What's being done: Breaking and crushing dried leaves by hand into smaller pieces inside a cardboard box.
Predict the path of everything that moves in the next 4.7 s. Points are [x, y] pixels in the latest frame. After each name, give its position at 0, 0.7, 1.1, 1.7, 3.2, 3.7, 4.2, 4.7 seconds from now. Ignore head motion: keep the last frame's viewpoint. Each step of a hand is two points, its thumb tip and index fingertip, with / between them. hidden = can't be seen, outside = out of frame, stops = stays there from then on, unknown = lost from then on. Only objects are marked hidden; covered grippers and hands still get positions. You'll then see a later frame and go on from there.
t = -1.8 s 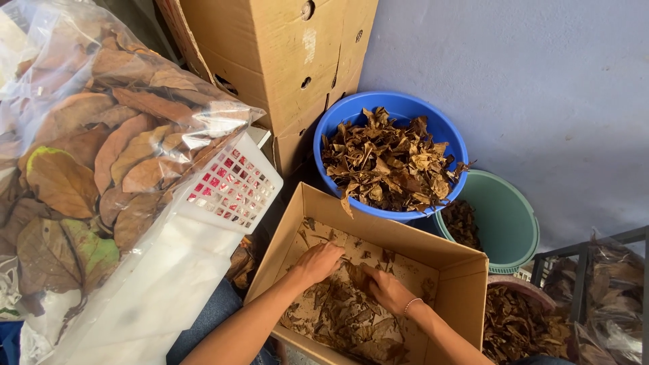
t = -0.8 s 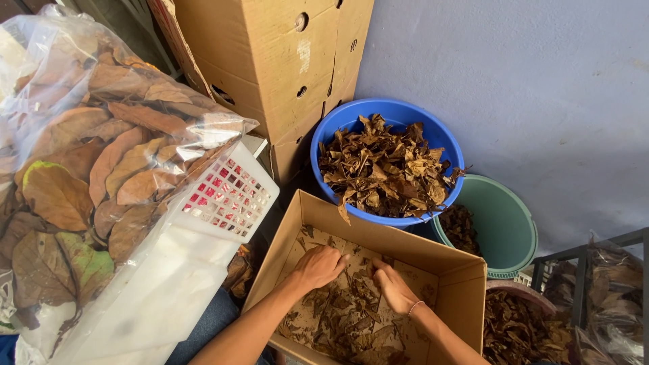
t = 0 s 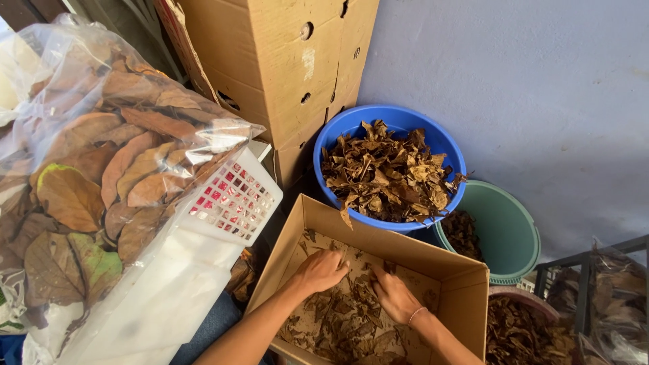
handful of dried leaf pieces: [359, 266] [367, 260] [395, 181] hidden hidden hidden hidden hidden
handful of dried leaf pieces: hidden hidden hidden hidden [360, 283] [338, 301] [374, 266] [373, 265]
left hand: [347, 266]/[338, 253] [348, 261]/[336, 267] [376, 175]/[369, 175] [358, 229]/[370, 220] [318, 278]/[316, 280] [321, 292]/[307, 288] [365, 255]/[350, 269] [358, 273]/[349, 281]
right hand: [374, 283]/[376, 267] [379, 261]/[384, 254] [419, 176]/[415, 183] [430, 206]/[443, 193] [368, 300]/[370, 276] [367, 322]/[351, 304] [385, 280]/[390, 298] [380, 274]/[383, 262]

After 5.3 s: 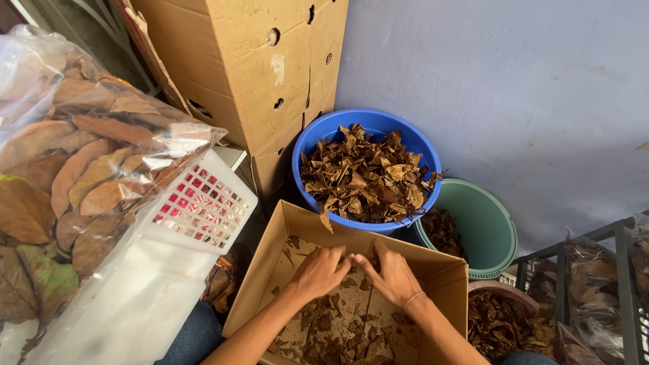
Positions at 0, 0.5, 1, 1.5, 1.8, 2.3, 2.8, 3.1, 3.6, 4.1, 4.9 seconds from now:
handful of dried leaf pieces: [353, 260] [364, 168] hidden hidden hidden hidden hidden hidden hidden hidden hidden
handful of dried leaf pieces: hidden hidden hidden hidden hidden hidden hidden hidden [349, 326] [340, 332] [335, 313]
left hand: [348, 252]/[341, 264] [354, 165]/[344, 171] [345, 201]/[348, 194] [303, 350]/[317, 336] [294, 356]/[305, 351] [299, 340]/[295, 337] [297, 301]/[296, 303] [299, 311]/[295, 305] [297, 302]/[297, 307] [299, 303]/[298, 307] [302, 299]/[299, 305]
right hand: [360, 255]/[371, 258] [380, 160]/[389, 160] [396, 200]/[405, 195] [393, 277]/[399, 276] [389, 283]/[391, 280] [365, 350]/[375, 350] [365, 321]/[358, 313] [374, 305]/[365, 292] [371, 328]/[371, 327] [367, 349]/[358, 332] [359, 321]/[347, 299]

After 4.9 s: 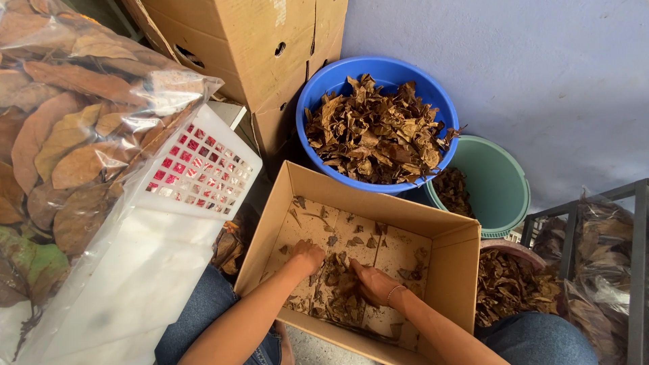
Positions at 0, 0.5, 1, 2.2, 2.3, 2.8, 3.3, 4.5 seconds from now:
handful of dried leaf pieces: [341, 274] [348, 279] [356, 263] [357, 244] [357, 240] [356, 240] [355, 241] [372, 176]
left hand: [307, 260]/[304, 267] [338, 287]/[324, 280] [348, 277]/[343, 271] [329, 236]/[328, 243] [334, 234]/[330, 242] [330, 237]/[338, 240] [319, 252]/[334, 229] [351, 177]/[349, 181]
right hand: [364, 281]/[352, 261] [357, 279]/[354, 278] [351, 255]/[356, 259] [367, 251]/[369, 259] [366, 248]/[374, 255] [373, 249]/[361, 244] [370, 255]/[366, 242] [386, 186]/[383, 191]

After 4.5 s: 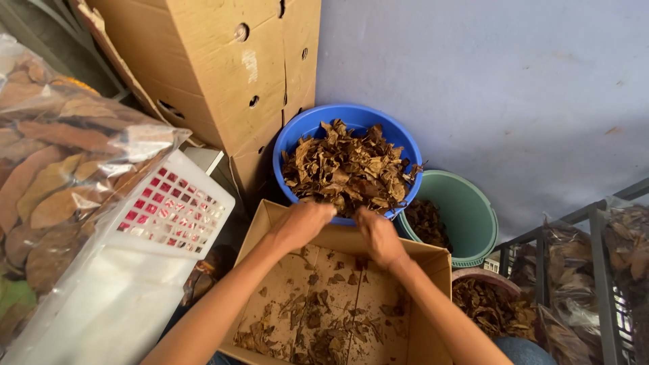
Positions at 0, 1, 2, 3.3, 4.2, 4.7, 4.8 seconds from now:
handful of dried leaf pieces: hidden hidden [340, 289] [330, 309] [329, 320] [325, 325] [326, 320]
left hand: [328, 213]/[327, 217] [291, 303]/[282, 297] [284, 302]/[283, 304] [281, 299]/[304, 293] [303, 306]/[292, 319] [302, 326]/[299, 319] [308, 321]/[296, 317]
right hand: [360, 220]/[358, 225] [364, 281]/[370, 279] [360, 298]/[350, 283] [353, 322]/[347, 302] [346, 328]/[341, 318] [339, 336]/[335, 328] [337, 326]/[338, 322]

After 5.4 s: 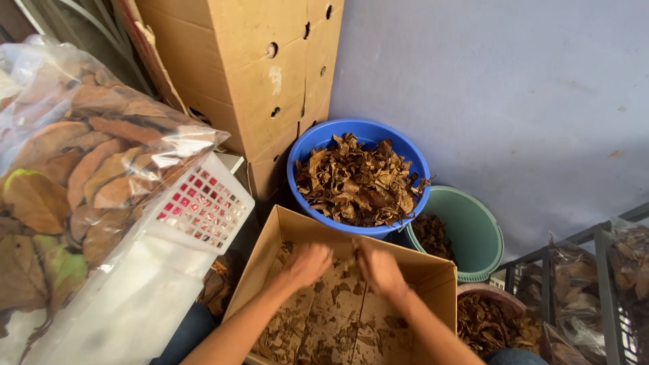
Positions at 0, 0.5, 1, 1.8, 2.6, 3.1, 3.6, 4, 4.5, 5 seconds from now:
handful of dried leaf pieces: [347, 255] [359, 167] hidden hidden hidden hidden hidden hidden hidden hidden
handful of dried leaf pieces: hidden hidden hidden hidden hidden hidden [365, 286] [350, 258] [353, 260] [355, 253]
left hand: [325, 250]/[320, 258] [340, 171]/[327, 145] [289, 303]/[285, 296] [273, 306]/[272, 306] [295, 302]/[294, 295] [292, 284]/[295, 289] [301, 278]/[301, 286] [322, 263]/[307, 270] [332, 262]/[334, 248] [342, 254]/[329, 268]
right hand: [359, 252]/[356, 247] [383, 161]/[393, 132] [386, 259]/[387, 247] [404, 304]/[402, 299] [403, 317]/[398, 313] [412, 300]/[409, 297] [383, 292]/[382, 294] [366, 252]/[368, 259] [368, 251]/[369, 270] [368, 241]/[367, 252]

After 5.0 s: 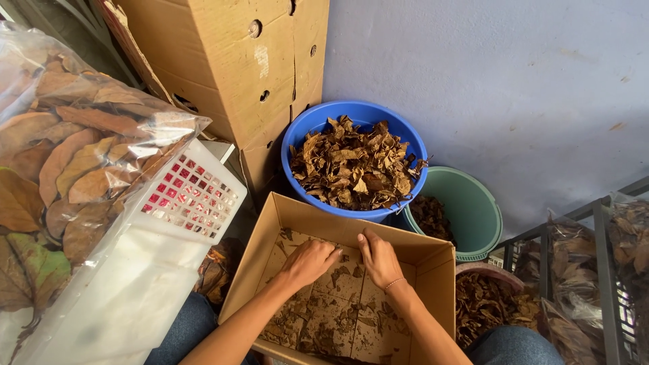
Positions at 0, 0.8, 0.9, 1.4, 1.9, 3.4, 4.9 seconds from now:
handful of dried leaf pieces: [349, 247] [354, 176] hidden hidden hidden hidden hidden
handful of dried leaf pieces: hidden hidden hidden hidden hidden [335, 325] [349, 245]
left hand: [337, 249]/[324, 264] [337, 200]/[340, 172] [331, 219]/[336, 209] [298, 280]/[296, 282] [291, 288]/[292, 289] [315, 314]/[311, 315] [332, 240]/[341, 243]
right hand: [362, 235]/[361, 246] [371, 187]/[376, 177] [379, 206]/[381, 204] [377, 269]/[380, 264] [368, 273]/[375, 269] [360, 341]/[362, 338] [361, 240]/[364, 255]

